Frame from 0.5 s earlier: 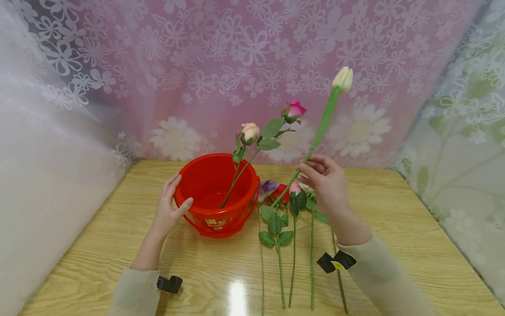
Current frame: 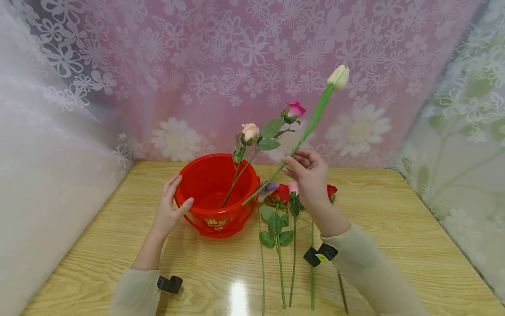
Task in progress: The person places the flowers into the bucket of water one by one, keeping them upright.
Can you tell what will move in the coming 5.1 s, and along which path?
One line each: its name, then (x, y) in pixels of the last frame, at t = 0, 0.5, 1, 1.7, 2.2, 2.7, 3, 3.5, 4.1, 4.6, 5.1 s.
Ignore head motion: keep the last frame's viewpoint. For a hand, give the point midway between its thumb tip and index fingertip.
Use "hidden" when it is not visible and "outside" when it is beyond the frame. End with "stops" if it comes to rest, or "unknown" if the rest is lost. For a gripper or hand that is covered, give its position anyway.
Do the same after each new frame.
white tulip: (339, 77) (311, 81) (269, 88) (246, 102) (236, 108) (232, 110) (233, 112) (236, 128) stops
right hand: (294, 154) (273, 158) (253, 169) (242, 176) (239, 178) (237, 179) (236, 180) (236, 180) (247, 180) (256, 184) (273, 191)

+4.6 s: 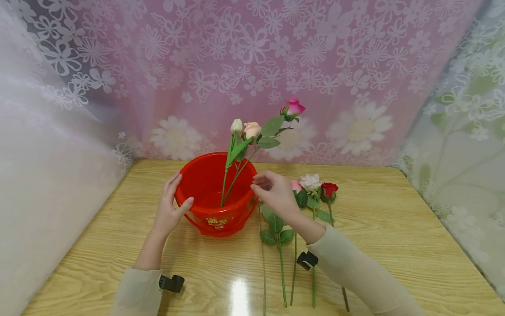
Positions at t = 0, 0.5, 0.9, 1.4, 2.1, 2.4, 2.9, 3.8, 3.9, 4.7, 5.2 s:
right hand: (257, 183) (274, 190) (289, 198) (307, 207) (332, 217) (341, 222) (342, 229) (341, 237) stops

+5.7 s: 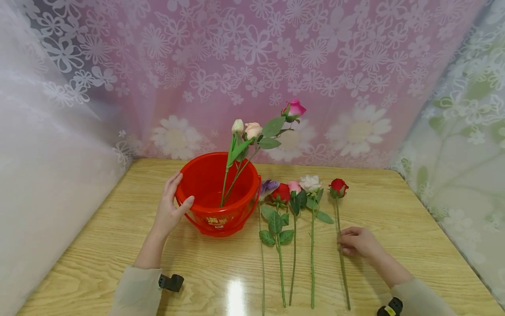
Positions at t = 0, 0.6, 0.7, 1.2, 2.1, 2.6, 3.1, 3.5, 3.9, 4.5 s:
red rose with bare stem: (338, 187) (346, 164) (347, 161) (334, 141) (304, 120) (295, 99) (315, 65) (327, 51) (306, 60) (260, 90)
right hand: (343, 236) (345, 220) (344, 217) (326, 203) (297, 184) (285, 171) (282, 151) (277, 139) (263, 142) (246, 162)

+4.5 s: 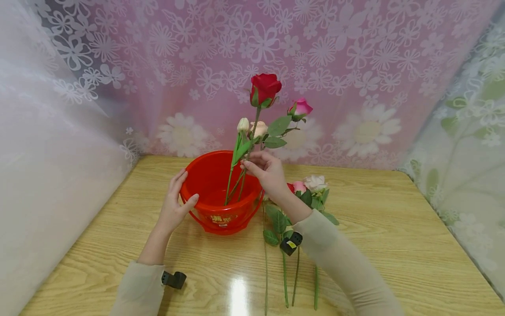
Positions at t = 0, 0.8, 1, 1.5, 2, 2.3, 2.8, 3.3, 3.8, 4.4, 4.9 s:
red rose with bare stem: (265, 90) (238, 105) (235, 109) (228, 116) (210, 127) stops
right hand: (251, 161) (240, 172) (239, 174) (237, 177) (237, 177) (244, 178) (261, 183) (278, 192) (296, 202) (323, 215) (329, 227)

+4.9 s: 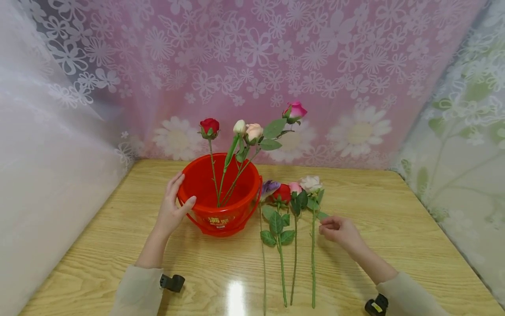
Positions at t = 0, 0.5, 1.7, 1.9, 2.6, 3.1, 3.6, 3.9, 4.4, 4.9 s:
white rose: (311, 183) (311, 183) (312, 185) (312, 184) (326, 169) (332, 154) (331, 140) (325, 135) (307, 123) (287, 107)
right hand: (324, 225) (323, 231) (319, 232) (320, 232) (329, 223) (331, 215) (328, 207) (324, 203) (309, 194) (292, 182)

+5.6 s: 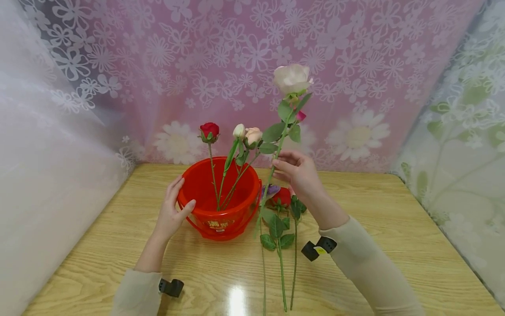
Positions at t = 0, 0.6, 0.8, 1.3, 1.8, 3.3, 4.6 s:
white rose: (293, 79) (330, 68) (332, 68) (293, 74) (257, 89) (213, 120) (213, 120)
right hand: (280, 158) (283, 139) (280, 139) (263, 155) (248, 169) (245, 183) (305, 234)

